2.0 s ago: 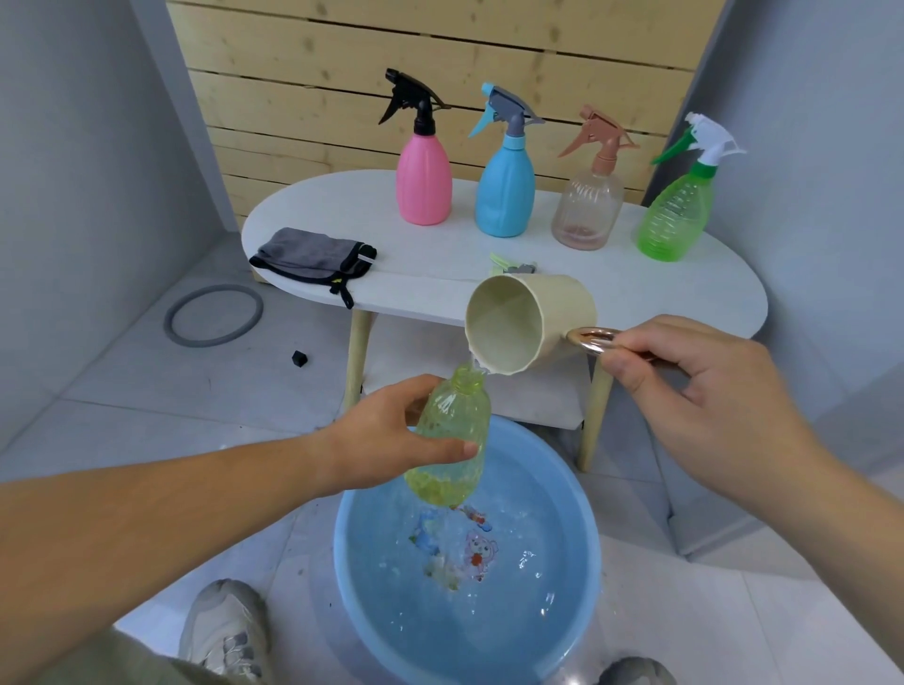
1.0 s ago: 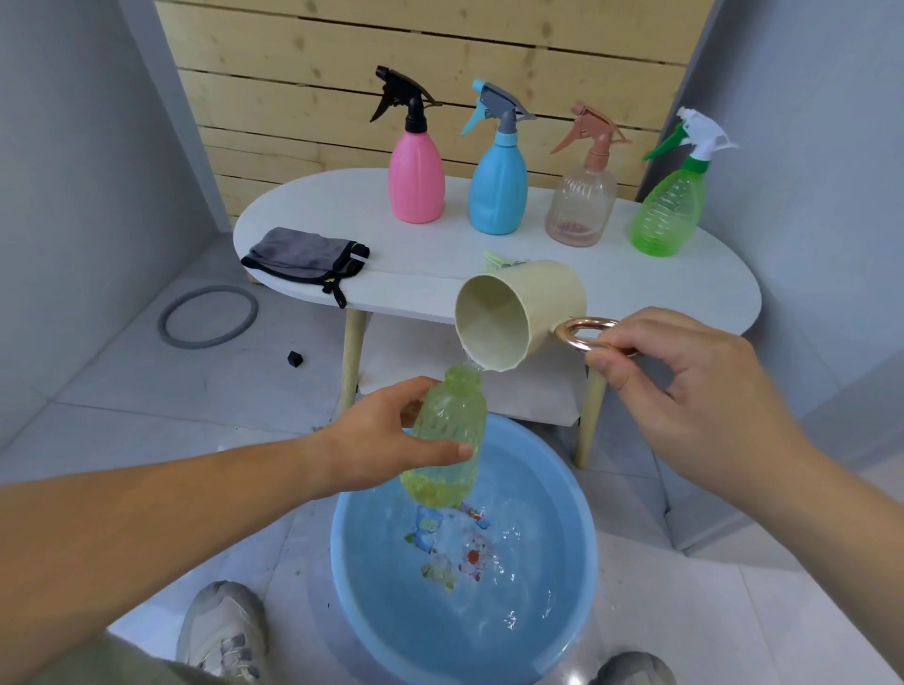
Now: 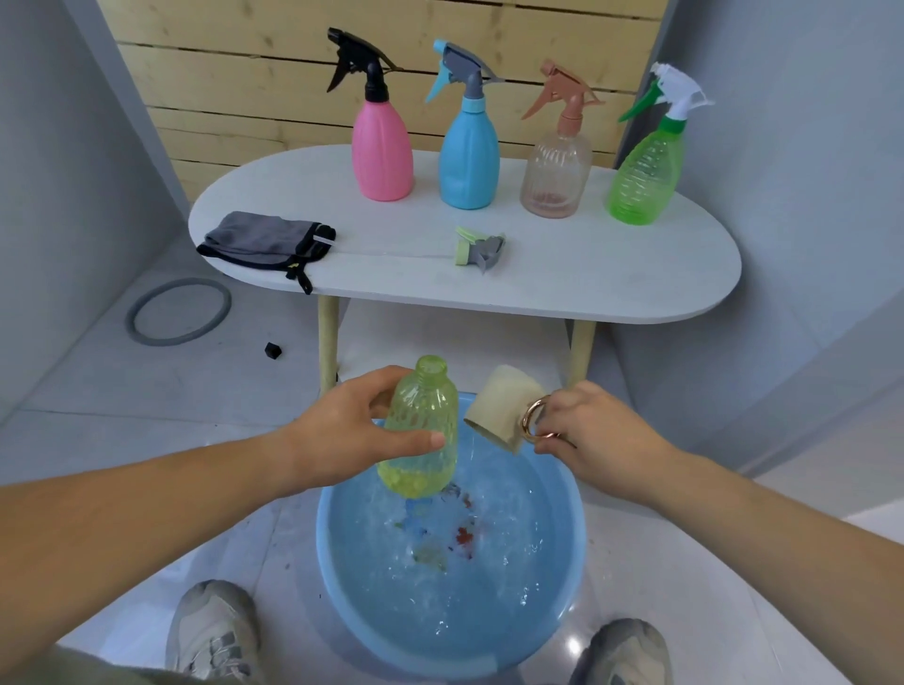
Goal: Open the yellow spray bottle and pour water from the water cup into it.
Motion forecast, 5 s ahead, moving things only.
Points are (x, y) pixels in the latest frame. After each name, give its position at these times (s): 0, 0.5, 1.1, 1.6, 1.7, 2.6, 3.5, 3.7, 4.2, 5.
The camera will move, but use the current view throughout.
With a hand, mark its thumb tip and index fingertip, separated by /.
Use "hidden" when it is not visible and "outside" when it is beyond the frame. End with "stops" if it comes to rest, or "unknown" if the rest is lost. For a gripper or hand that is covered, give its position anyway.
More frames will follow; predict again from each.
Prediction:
translucent yellow bottle: (421, 428) (424, 423) (429, 393) (440, 381) (441, 382) (417, 356) (416, 373) (414, 371) (421, 362) (441, 218)
grey and pale green spray head: (479, 251) (479, 251) (479, 251) (479, 251) (479, 251) (475, 253) (668, 54) (680, 6) (524, 71) (443, 60)
beige mug with metal ring handle: (506, 407) (512, 388) (629, 246) (638, 248) (639, 248) (652, 224) stops
left hand: (440, 441)/(433, 394) (443, 433)/(435, 386) (444, 403)/(437, 362) (450, 393)/(448, 355) (450, 394)/(448, 353) (436, 361)/(434, 316) (445, 365)/(438, 319) (446, 364)/(437, 318) (456, 353)/(439, 309) (463, 199)/(456, 171)
right hand: (536, 443)/(542, 450) (559, 387)/(560, 399) (717, 237)/(714, 252) (711, 226)/(692, 243) (715, 226)/(694, 242) (455, 262)/(467, 242) (652, 147)/(633, 82) (660, 117)/(642, 43) (534, 179)/(494, 136) (459, 110)/(437, 13)

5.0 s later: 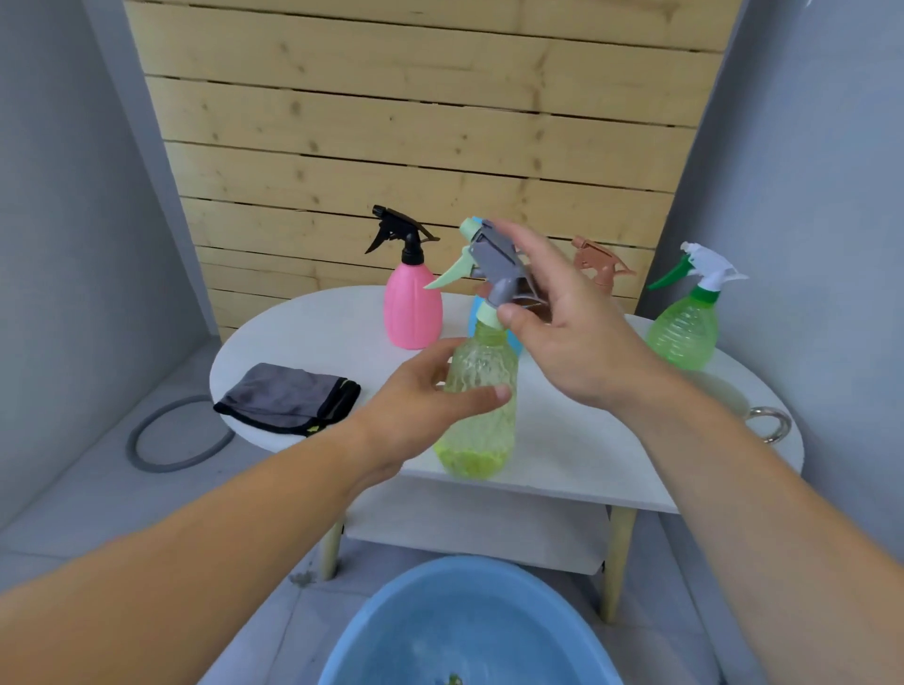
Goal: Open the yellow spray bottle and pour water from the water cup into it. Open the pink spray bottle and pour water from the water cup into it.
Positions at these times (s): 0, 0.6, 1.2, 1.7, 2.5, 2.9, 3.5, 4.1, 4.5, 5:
translucent yellow bottle: (480, 404) (483, 381) (482, 381) (483, 379) (486, 384) (487, 383) (450, 355) (327, 280) stops
grey and pale green spray head: (492, 264) (490, 263) (476, 271) (480, 267) (482, 272) (484, 273) (444, 242) (303, 190) (301, 200) (301, 200)
left hand: (507, 392)/(496, 352) (502, 380)/(493, 330) (501, 384)/(485, 320) (493, 384)/(485, 329) (508, 389)/(490, 329) (511, 384)/(490, 327) (477, 376)/(445, 331) (349, 290)/(313, 256) stops
right hand: (506, 308)/(488, 226) (487, 304)/(488, 231) (497, 310)/(477, 234) (484, 307)/(480, 237) (472, 312)/(475, 244) (474, 312)/(481, 239) (500, 299)/(518, 266) (407, 289)/(427, 273) (393, 271)/(430, 255) (394, 276)/(417, 266)

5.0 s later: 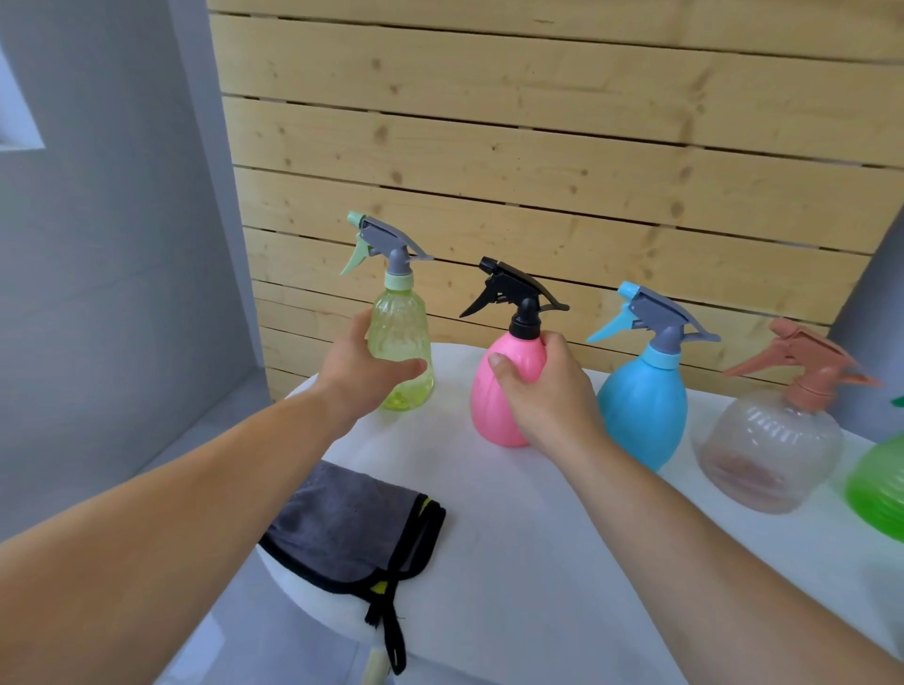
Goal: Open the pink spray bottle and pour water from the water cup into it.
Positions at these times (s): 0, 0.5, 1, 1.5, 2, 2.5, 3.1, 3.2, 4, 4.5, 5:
pink bottle: (506, 390) (506, 390) (519, 418) outside outside outside outside outside outside outside outside
black spray head: (513, 291) (512, 291) (553, 292) hidden hidden hidden outside outside outside outside outside
left hand: (422, 360)/(382, 314) (427, 369)/(378, 315) (567, 481)/(504, 366) outside/(766, 596) unknown
right hand: (499, 352)/(525, 336) (496, 351)/(524, 336) (511, 369)/(532, 366) outside outside outside outside outside (794, 665)/outside outside outside

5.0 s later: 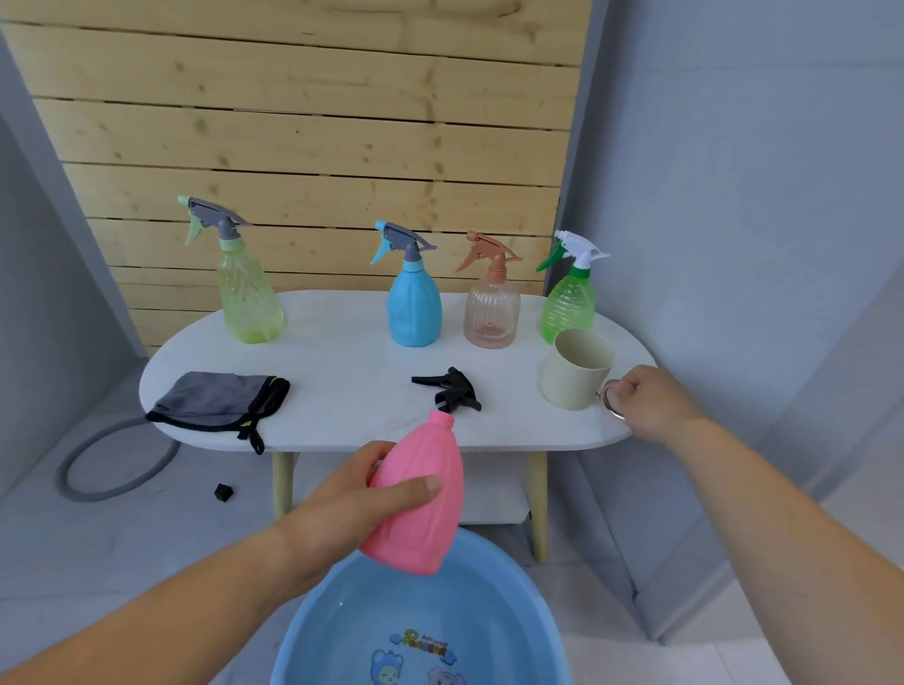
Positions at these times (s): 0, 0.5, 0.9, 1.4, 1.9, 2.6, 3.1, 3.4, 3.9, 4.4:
beige mug with metal ring handle: (576, 369) (518, 529) (485, 632) (479, 668) (481, 679) (434, 569) (446, 446) (444, 432) (437, 419) (442, 414)
pink bottle: (417, 493) (387, 486) (381, 590) (392, 608) (388, 595) (353, 550) (343, 536) (372, 530) (378, 533) (377, 536)
left hand: (436, 487)/(421, 453) (396, 489)/(389, 441) (400, 590)/(383, 534) (415, 611)/(397, 550) (407, 595)/(391, 544) (368, 573)/(360, 498) (359, 582)/(356, 472) (380, 569)/(379, 470) (393, 565)/(389, 476) (392, 570)/(392, 477)
right hand: (619, 385)/(626, 404) (562, 495)/(570, 523) (515, 618)/(509, 634) (498, 649)/(507, 671) (500, 659)/(511, 679) (480, 569)/(481, 599) (527, 461)/(517, 496) (530, 441)/(518, 475) (518, 433)/(508, 458) (518, 433)/(509, 449)

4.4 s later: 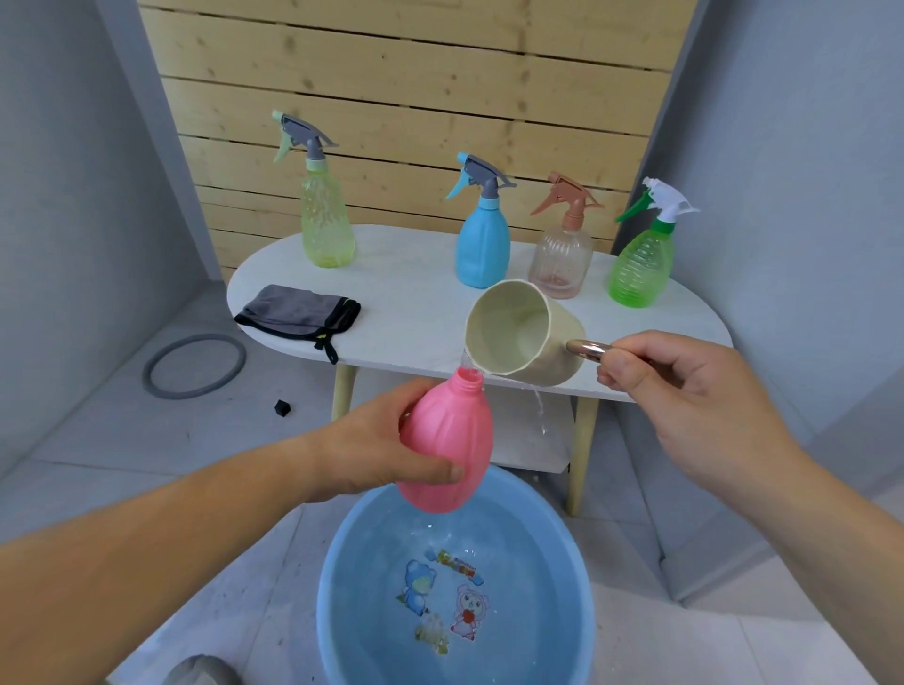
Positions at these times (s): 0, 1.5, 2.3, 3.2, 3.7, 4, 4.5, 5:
beige mug with metal ring handle: (524, 333) (535, 318) (536, 317) (534, 308) (521, 305) (514, 333) (489, 543) (499, 574)
pink bottle: (446, 441) (448, 446) (447, 449) (449, 453) (448, 453) (445, 449) (442, 464) (444, 481)
left hand: (458, 471)/(463, 392) (458, 476)/(464, 400) (459, 478)/(467, 402) (460, 484)/(464, 403) (460, 481)/(462, 404) (458, 480)/(462, 403) (462, 504)/(450, 424) (455, 513)/(453, 437)
right hand: (603, 356)/(594, 369) (611, 351)/(605, 359) (609, 353)/(595, 345) (611, 360)/(597, 360) (599, 373)/(592, 368) (581, 375)/(573, 389) (518, 529)/(519, 551) (518, 563)/(519, 584)

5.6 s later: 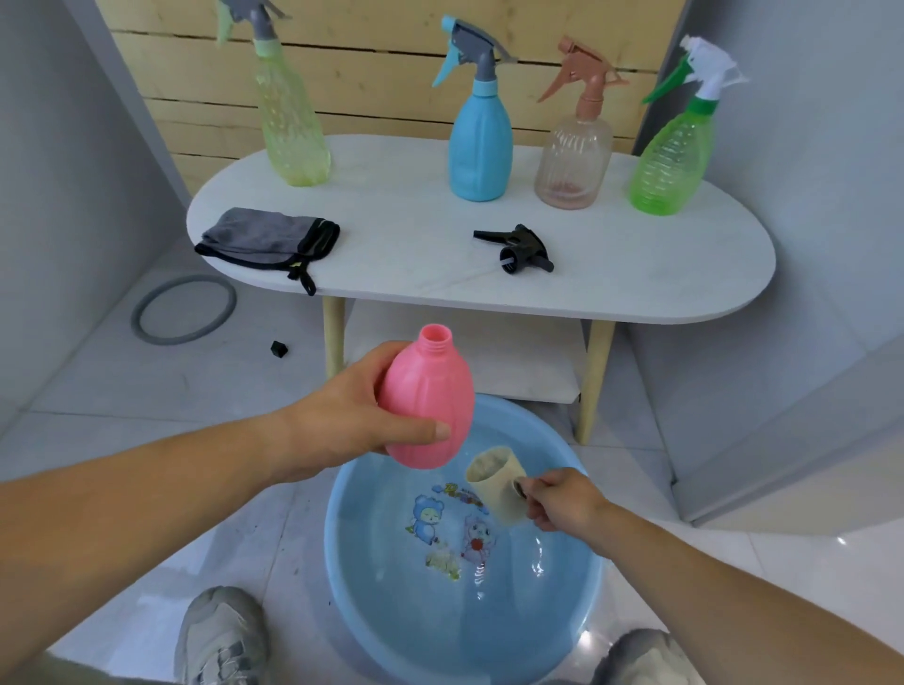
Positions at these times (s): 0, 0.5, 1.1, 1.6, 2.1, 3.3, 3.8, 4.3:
beige mug with metal ring handle: (497, 484) (493, 378) (509, 263) (526, 243) (529, 232) (538, 218) (537, 211) (533, 198)
pink bottle: (427, 398) (384, 347) (421, 370) (439, 378) (440, 381) (443, 387) stops
left hand: (446, 440)/(438, 353) (405, 384)/(390, 301) (440, 407)/(428, 320) (455, 411)/(448, 329) (460, 419)/(452, 331) (461, 424)/(454, 337) stops
right hand: (522, 480)/(529, 507) (571, 375)/(572, 415) (621, 270)/(604, 294) (632, 253)/(623, 280) (634, 258)/(623, 280) (641, 257)/(622, 274) (640, 266)/(621, 271) (636, 271)/(619, 278)

